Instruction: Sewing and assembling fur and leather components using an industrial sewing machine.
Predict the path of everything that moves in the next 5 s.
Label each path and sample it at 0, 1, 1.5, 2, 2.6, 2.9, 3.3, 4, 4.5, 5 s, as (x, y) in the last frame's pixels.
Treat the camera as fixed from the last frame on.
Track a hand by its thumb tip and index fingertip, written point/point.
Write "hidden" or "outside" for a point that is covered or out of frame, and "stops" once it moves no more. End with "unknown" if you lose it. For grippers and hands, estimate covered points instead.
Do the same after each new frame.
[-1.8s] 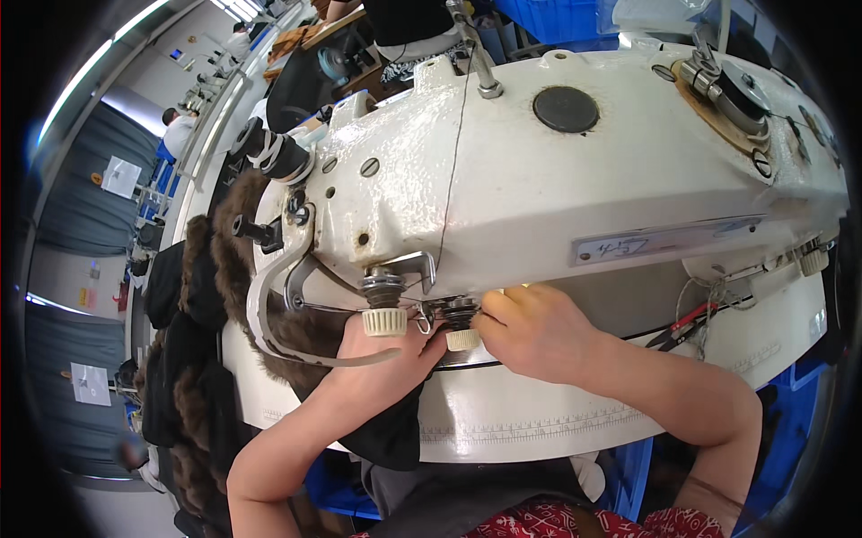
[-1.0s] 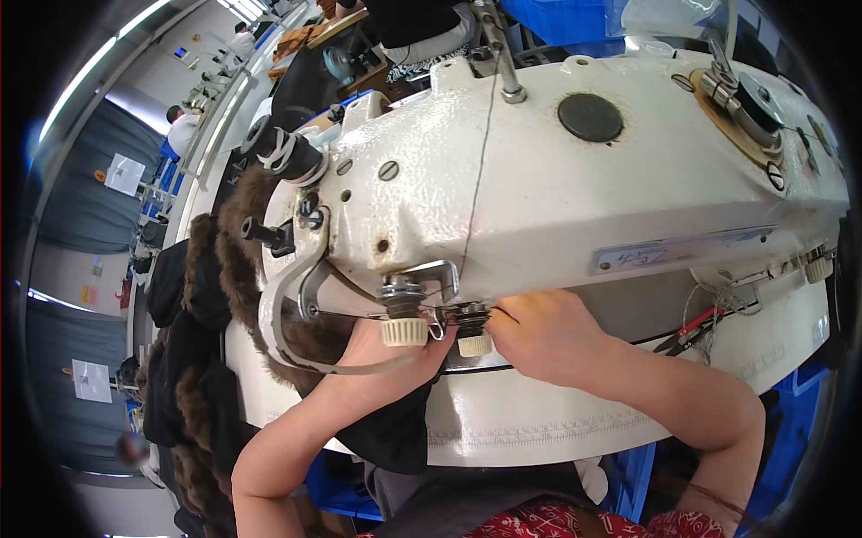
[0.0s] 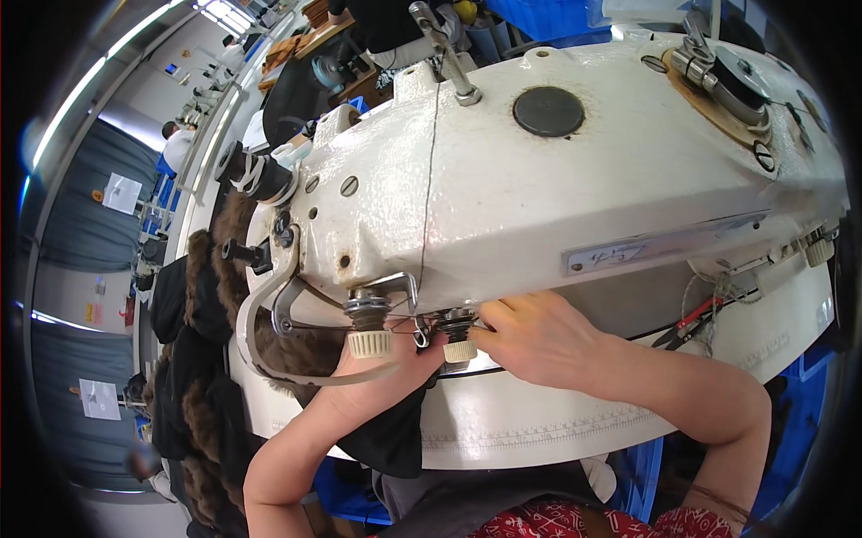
black bag with brown fur trim and handles: (310, 355) (326, 351) (334, 348) (336, 353) (339, 353) (333, 362) (307, 358) (318, 362) (319, 367) (328, 346)
left hand: (441, 342)/(419, 335) (451, 363)/(463, 337) (453, 375)/(457, 347) (465, 366)/(465, 335) (461, 367)/(465, 334) (454, 369)/(467, 343) (462, 370)/(462, 341) (476, 383)/(472, 349) (467, 373)/(472, 348) (461, 354)/(454, 333)
right hand: (500, 345)/(483, 330) (514, 336)/(504, 328) (538, 367)/(527, 363) (535, 358)/(529, 352) (534, 363)/(536, 361) (528, 367)/(525, 362) (531, 340)/(518, 336) (525, 356)/(515, 348) (519, 352)/(524, 346) (527, 348)/(530, 346)

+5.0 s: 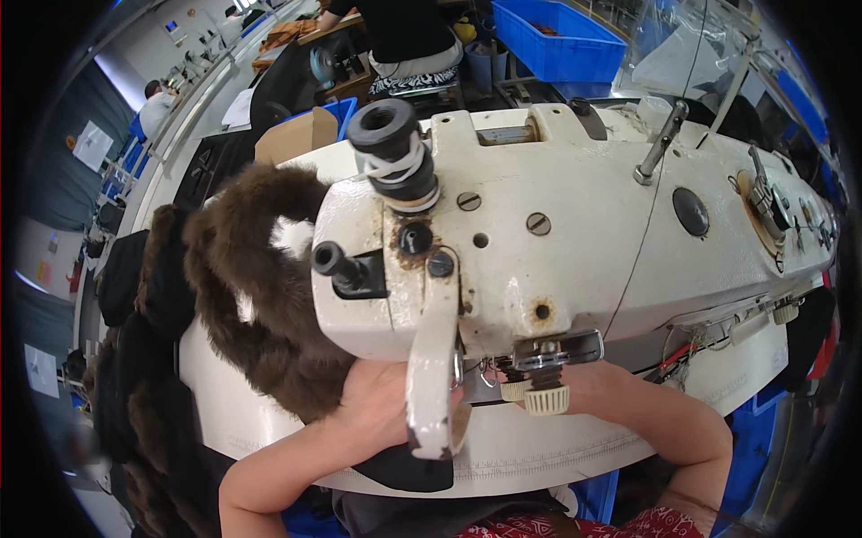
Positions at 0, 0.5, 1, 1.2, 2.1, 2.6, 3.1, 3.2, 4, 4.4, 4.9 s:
black bag with brown fur trim and handles: (304, 363) (329, 342) (313, 344) (307, 345) (333, 302) (343, 304) (342, 302) (344, 300) (360, 307) (368, 306) (386, 297)
left hand: (450, 384)/(443, 362) (455, 362)/(460, 347) (451, 358)/(448, 340) (445, 356)/(448, 335) (388, 457)/(389, 427) (396, 443)/(296, 367) (407, 441)/(296, 378) (404, 440)/(294, 377) (393, 356)/(330, 327) (404, 416)/(350, 353) (420, 387)/(398, 351)
right hand: (514, 381)/(519, 379) (514, 372)/(502, 368) (505, 375)/(500, 369) (511, 374)/(504, 367) (448, 374)/(427, 358) (427, 370)/(437, 352) (422, 367)/(432, 348) (424, 367)/(431, 345) (381, 450)/(401, 404) (418, 420)/(437, 383) (423, 433)/(437, 397)

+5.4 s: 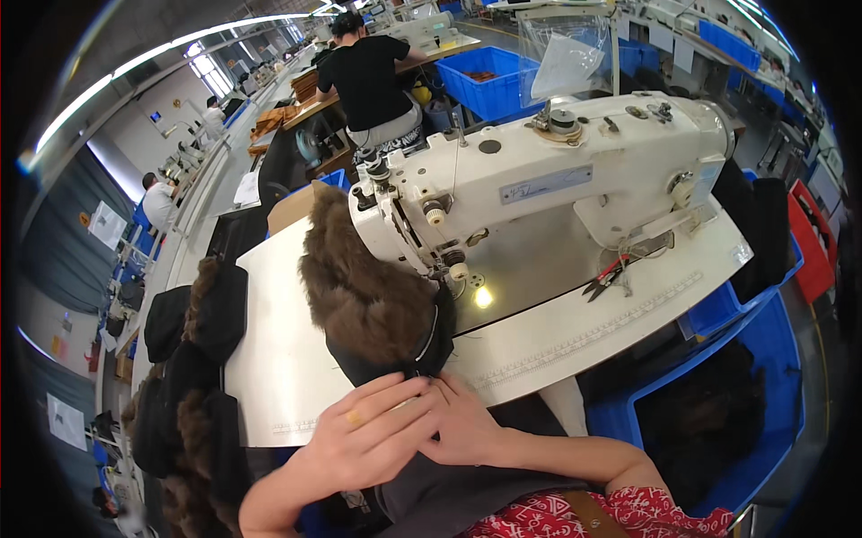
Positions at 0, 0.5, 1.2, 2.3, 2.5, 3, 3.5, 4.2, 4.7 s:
black bag with brown fur trim and handles: (377, 309) (316, 290) (320, 292) (333, 305) (335, 303) (332, 310) (331, 305) (324, 306) (330, 296)
left hand: (408, 427)/(426, 413) (392, 357)/(417, 317) (354, 348)/(376, 352) (407, 327)/(400, 325) (384, 328)/(380, 331) (401, 367)/(411, 360) (414, 341)/(416, 314) (397, 365)/(398, 346) (384, 370)/(389, 352)
right hand: (416, 430)/(418, 390) (390, 422)/(391, 376) (419, 345)/(409, 322) (456, 308)/(452, 304) (447, 344)/(434, 334) (443, 327)/(441, 343) (447, 347)/(440, 371) (431, 335)/(428, 326) (409, 336)/(409, 327)

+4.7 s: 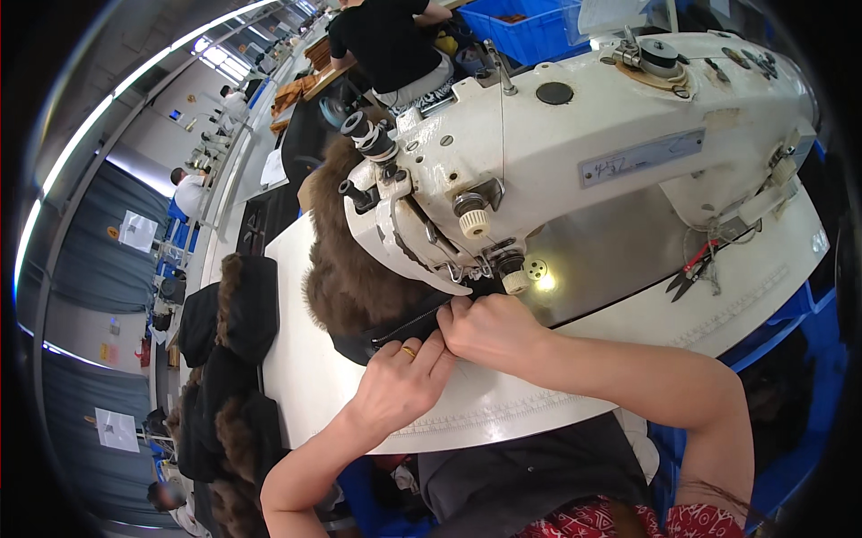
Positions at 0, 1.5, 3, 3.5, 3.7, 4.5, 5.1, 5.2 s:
black bag with brown fur trim and handles: (369, 288) (357, 304) (374, 321) (369, 307) (369, 298) (362, 302) (362, 292) (364, 289)
left hand: (434, 371)/(439, 352) (438, 312)/(437, 316) (486, 365)/(480, 363) (457, 336)/(462, 312) (449, 334)/(467, 307) (462, 332)/(472, 301) (446, 325)/(455, 300) (452, 338)/(454, 311)
right hand: (464, 328)/(463, 318) (514, 351)/(491, 331) (490, 345)/(490, 334) (530, 357)/(513, 347) (522, 338)/(497, 317) (498, 330)/(490, 317) (475, 327)/(471, 311) (482, 325)/(478, 313)

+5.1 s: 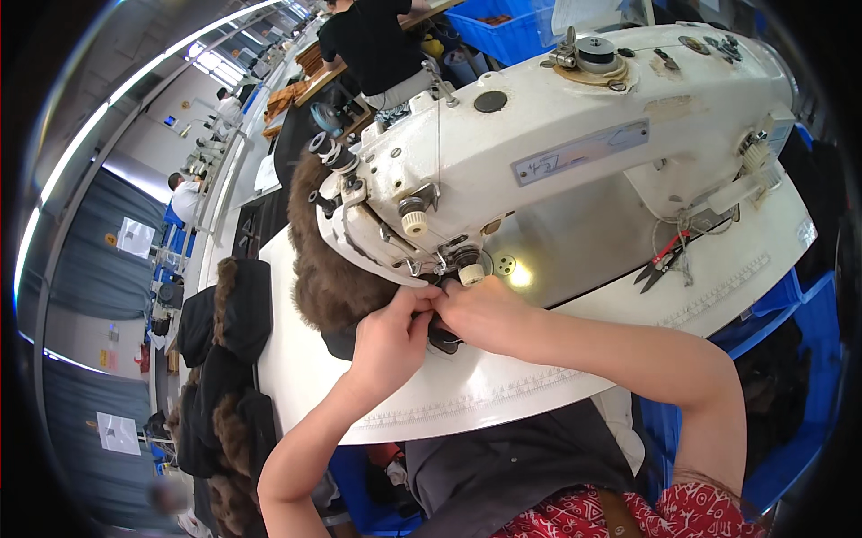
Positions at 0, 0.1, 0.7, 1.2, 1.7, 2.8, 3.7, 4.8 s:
black bag with brown fur trim and handles: (347, 289) (349, 286) (340, 316) (373, 302) (369, 305) (353, 301) (337, 311) (340, 322)
left hand: (426, 320)/(433, 296) (431, 332)/(431, 305) (412, 374)/(433, 342) (428, 365)/(441, 359) (438, 389)/(447, 357) (463, 339)/(448, 328) (446, 328)/(437, 319) (446, 324)/(443, 316)
right hand: (455, 321)/(452, 306) (462, 319)/(458, 308) (496, 310)/(519, 299) (486, 339)/(488, 315) (478, 336)/(490, 329) (500, 349)/(483, 326) (507, 362)/(497, 352) (502, 380)/(485, 365)

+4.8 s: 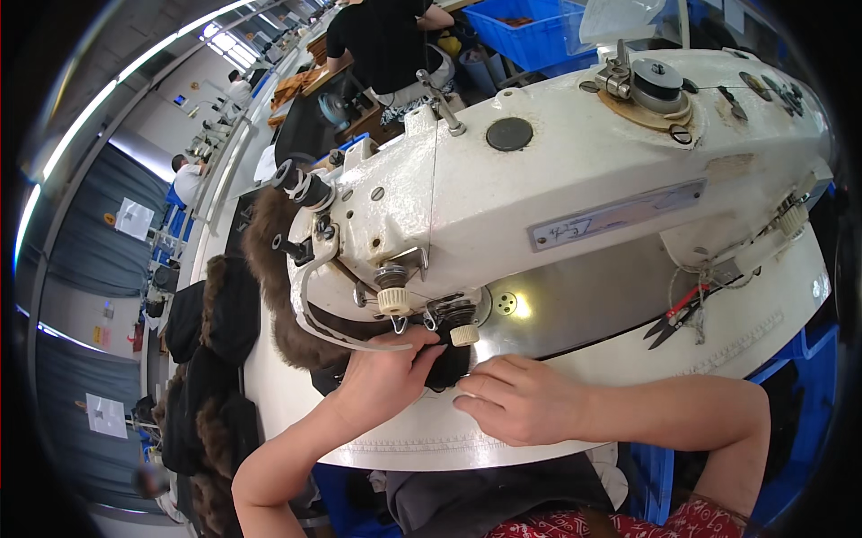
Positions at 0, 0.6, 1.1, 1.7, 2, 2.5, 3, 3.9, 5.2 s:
black bag with brown fur trim and handles: (323, 344) (324, 343) (323, 347) (324, 346) (317, 346) (318, 344) (316, 338) (348, 314) (375, 312)
left hand: (435, 354)/(433, 345) (448, 373)/(425, 355) (434, 367)/(433, 358) (439, 351)/(427, 343) (425, 353)/(429, 340) (441, 358)/(423, 333) (438, 343)/(425, 339) (461, 381)/(466, 356) (476, 379)/(472, 354)
right hand: (489, 417)/(473, 401) (490, 401)/(474, 385) (489, 399)/(475, 383) (483, 395)/(460, 378) (482, 395)/(469, 379) (470, 398)/(451, 382) (475, 388)/(466, 375) (514, 395)/(515, 388) (525, 353)/(521, 349)

